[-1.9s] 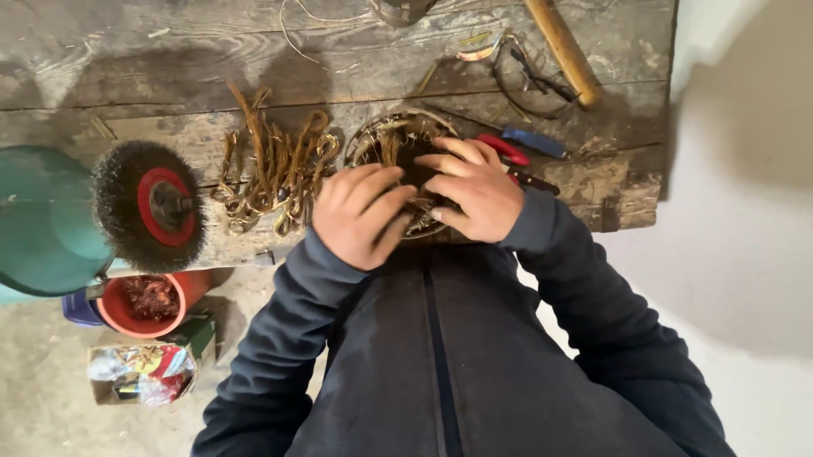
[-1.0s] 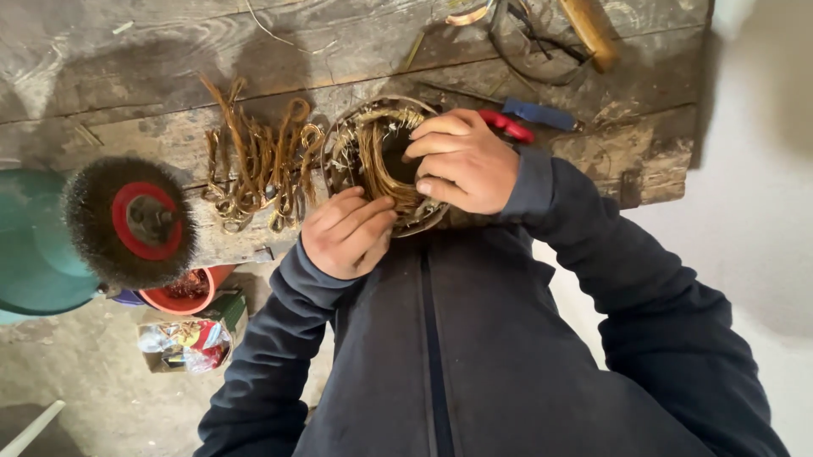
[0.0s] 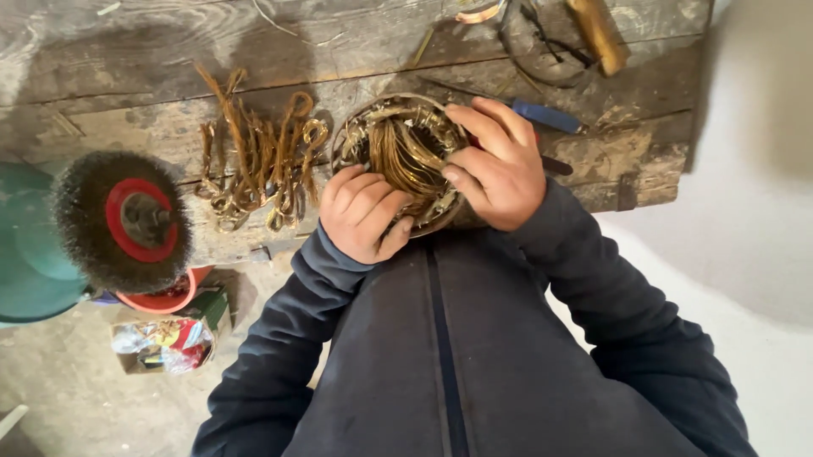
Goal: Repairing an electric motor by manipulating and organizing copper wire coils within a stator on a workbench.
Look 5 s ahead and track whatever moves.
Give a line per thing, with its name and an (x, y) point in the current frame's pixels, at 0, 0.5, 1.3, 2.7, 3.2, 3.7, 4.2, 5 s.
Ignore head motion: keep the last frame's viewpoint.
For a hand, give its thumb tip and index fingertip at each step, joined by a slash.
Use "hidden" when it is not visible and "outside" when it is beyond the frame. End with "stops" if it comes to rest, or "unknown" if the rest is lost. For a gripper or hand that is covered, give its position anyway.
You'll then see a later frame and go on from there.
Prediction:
round motor stator with copper windings: (401, 165) (401, 165) (393, 167) (380, 165) (385, 163) (389, 161) (383, 163) (382, 165)
left hand: (410, 214)/(405, 190) (407, 224)/(414, 194) (416, 231)/(421, 189) (404, 215)/(363, 212) (408, 207)/(386, 157) (393, 204)/(377, 179) (405, 217)/(375, 203) (389, 209)/(367, 207)
right hand: (447, 172)/(457, 163) (401, 153)/(426, 143) (390, 136)/(422, 111) (397, 141)/(416, 131) (404, 141)/(407, 133) (402, 147)/(412, 137) (398, 144)/(416, 131) (409, 154)/(428, 142)

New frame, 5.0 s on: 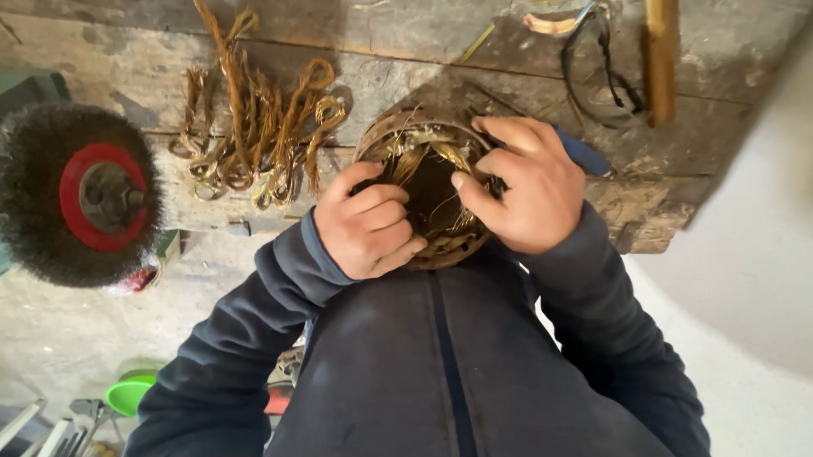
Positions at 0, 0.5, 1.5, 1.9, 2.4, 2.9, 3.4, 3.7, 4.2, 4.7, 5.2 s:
round motor stator with copper windings: (427, 185) (428, 193) (441, 197) (439, 191) (445, 185) (441, 188) (439, 181) (435, 174) (440, 184) (436, 190) (436, 191)
left hand: (424, 238)/(401, 231) (425, 239)/(397, 235) (446, 261)/(463, 238) (398, 233)/(407, 219) (453, 249)/(464, 219) (427, 249)/(427, 224) (430, 253)/(430, 222) (426, 247)/(443, 219) (422, 257)/(438, 242) (425, 261)/(435, 247) (421, 264)/(437, 249)
right hand: (459, 180)/(483, 172) (470, 175)/(475, 181) (465, 234)/(470, 216) (486, 215)/(494, 204) (485, 213)/(495, 199) (489, 222)/(499, 210) (487, 225)/(502, 192) (462, 254)/(452, 220) (467, 247)/(456, 228) (457, 253)/(468, 240) (487, 211)/(512, 221)

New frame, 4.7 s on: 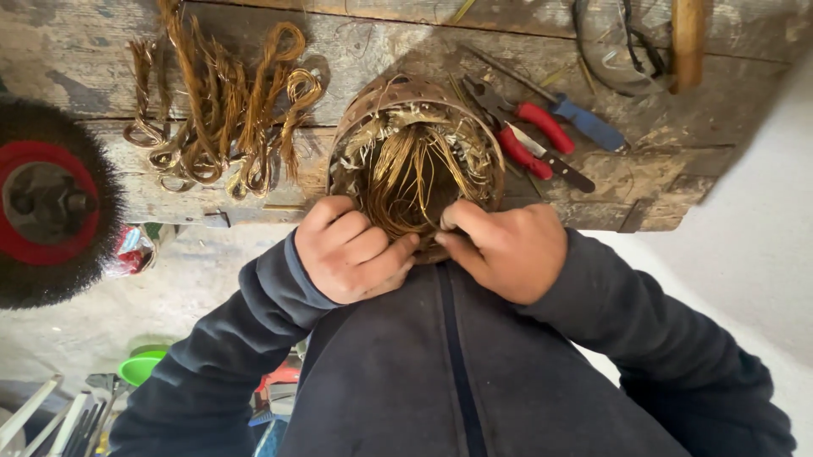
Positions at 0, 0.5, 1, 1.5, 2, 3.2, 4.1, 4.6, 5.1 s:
round motor stator with copper windings: (415, 168) (415, 170) (411, 173) (410, 172) (415, 171) (411, 171) (388, 169) (370, 158) (357, 150)
blue-handled screwdriver: (550, 99) (550, 99) (550, 99) (550, 99) (550, 99) (550, 107) (562, 165) (503, 292) (476, 286)
left hand: (406, 250)/(415, 235) (402, 253)/(418, 238) (405, 252)/(409, 240) (409, 248)/(395, 246) (407, 256)/(415, 233) (411, 251)/(418, 210) (410, 243)/(410, 221) (407, 193)/(408, 181) (338, 214)/(344, 208)
right hand: (443, 240)/(454, 225) (475, 192)/(504, 203) (473, 181)/(495, 186) (442, 245)/(438, 227) (440, 237)/(448, 230) (556, 159)/(572, 134) (553, 178)/(589, 166) (492, 316)/(528, 302) (486, 324)/(506, 301)

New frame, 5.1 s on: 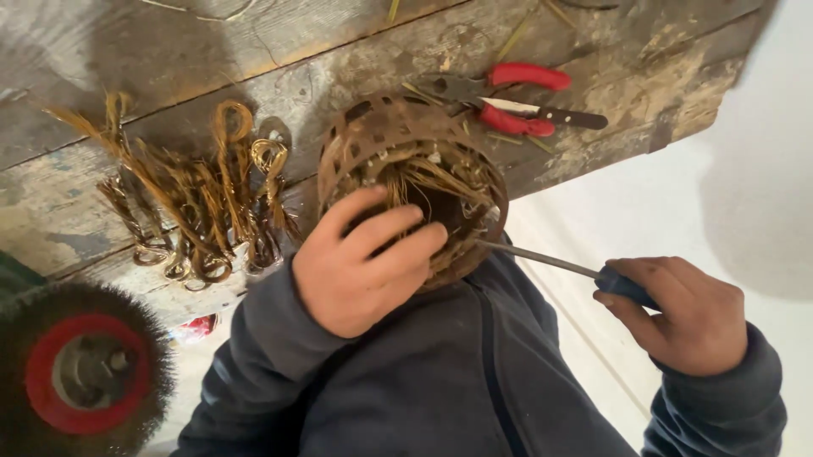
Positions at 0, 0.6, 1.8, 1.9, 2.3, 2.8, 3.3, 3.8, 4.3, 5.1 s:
round motor stator with copper windings: (412, 190) (405, 170) (412, 166) (413, 169) (420, 175) (421, 175) (428, 175) (450, 193) (445, 177) (451, 177)
blue-handled screwdriver: (584, 272) (549, 265) (586, 281) (585, 279) (588, 273) (554, 284) (504, 272) (502, 258) (574, 194) (702, 18)
left hand: (421, 267)/(424, 258) (416, 278)/(417, 259) (418, 271)/(437, 261) (423, 274)/(439, 251) (431, 268)/(422, 260) (421, 254)/(444, 254) (418, 256)/(437, 256) (454, 246)/(504, 207) (505, 200)/(525, 169) (518, 227)/(542, 200)
right hand: (603, 298)/(619, 269) (576, 297)/(573, 259) (634, 322)/(629, 279) (629, 315)/(624, 275) (628, 310)/(624, 272) (598, 329)/(590, 287) (530, 309)/(521, 286) (503, 283)/(497, 261) (549, 226)/(543, 224) (657, 82)/(674, 72)

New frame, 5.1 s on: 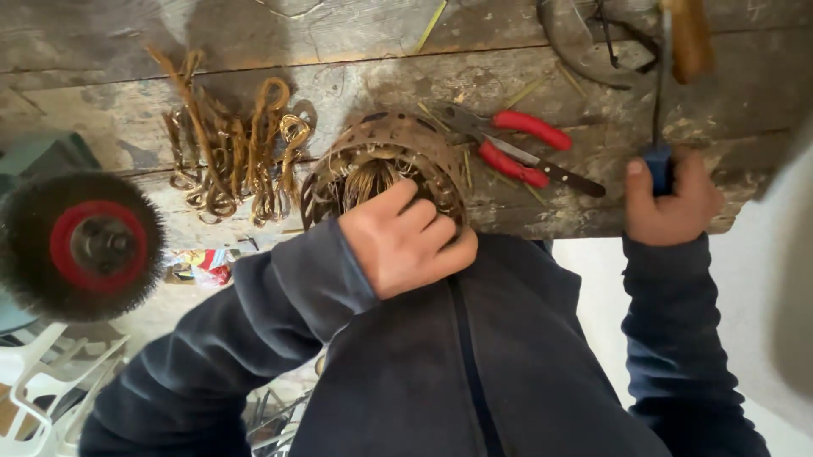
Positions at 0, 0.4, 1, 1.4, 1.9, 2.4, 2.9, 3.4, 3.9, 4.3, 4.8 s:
round motor stator with copper windings: (386, 190) (380, 190) (386, 200) (377, 210) (381, 217) (393, 205) (400, 197) (404, 192) (392, 187) (379, 185) (371, 171)
blue-handled screwdriver: (659, 114) (631, 108) (648, 95) stops
red-handled pliers: (498, 137) (498, 137) (498, 137) (495, 94) (610, 144) (566, 236) (567, 244) (557, 247) (560, 250) (573, 255) (572, 256)
left hand: (436, 249)/(461, 230) (425, 240)/(432, 225) (421, 238)/(431, 221) (410, 244)/(417, 228) (385, 217)/(422, 199) (442, 157)/(463, 151) (370, 172)/(360, 121) (374, 160)/(376, 118) (354, 172)/(350, 162) (351, 173)/(339, 163) (352, 197)/(334, 194)
right hand: (635, 168)/(656, 163) (637, 168)/(660, 151) (504, 181)/(517, 138) (481, 115)/(502, 70) (566, 179)/(575, 136) (543, 267)/(533, 233) (542, 290)/(525, 249) (533, 286)/(532, 239) (536, 285)/(537, 240) (545, 283)/(546, 238) (539, 276)/(541, 237)

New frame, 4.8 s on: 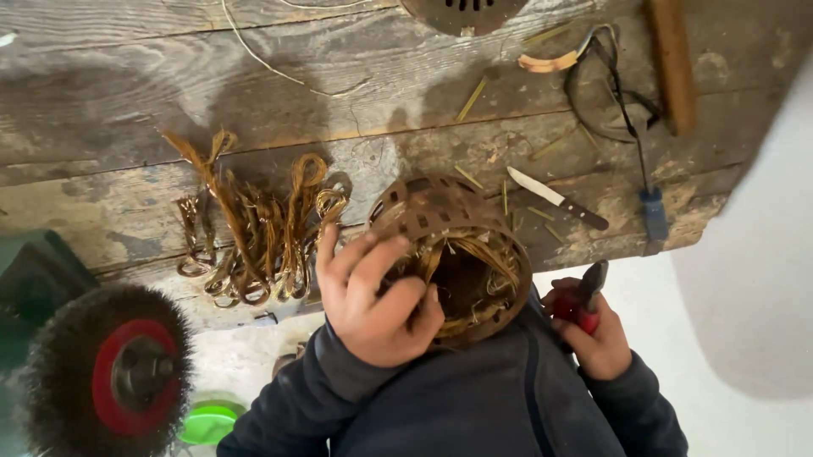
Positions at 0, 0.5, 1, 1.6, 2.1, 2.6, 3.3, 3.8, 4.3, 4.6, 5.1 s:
round motor stator with copper windings: (448, 261) (447, 261) (461, 268) (490, 264) (493, 277) (493, 283) (481, 295) (480, 298) (490, 300) (500, 308) (528, 298)
red-handled pliers: (582, 301) (581, 293) (588, 306) (558, 320) (564, 323) (566, 325) (525, 311) (523, 305) (542, 325) (524, 320) (620, 269)
left hand: (427, 287)/(414, 287) (422, 308)/(414, 309) (421, 303)/(442, 278) (514, 302)/(542, 287) (524, 305)/(517, 293) (523, 310)/(521, 296) (536, 312)/(531, 297) (534, 307)/(530, 295) (536, 313)/(535, 298) (537, 298)/(538, 287) (490, 336)/(535, 307)
right hand: (560, 325)/(558, 287) (561, 318)/(559, 281) (568, 332)/(561, 297) (551, 331)/(562, 293) (576, 339)/(593, 292) (579, 337)/(597, 293) (530, 338)/(530, 301) (527, 338)/(517, 291) (570, 338)/(582, 300) (523, 342)/(520, 303) (621, 294)/(615, 239)

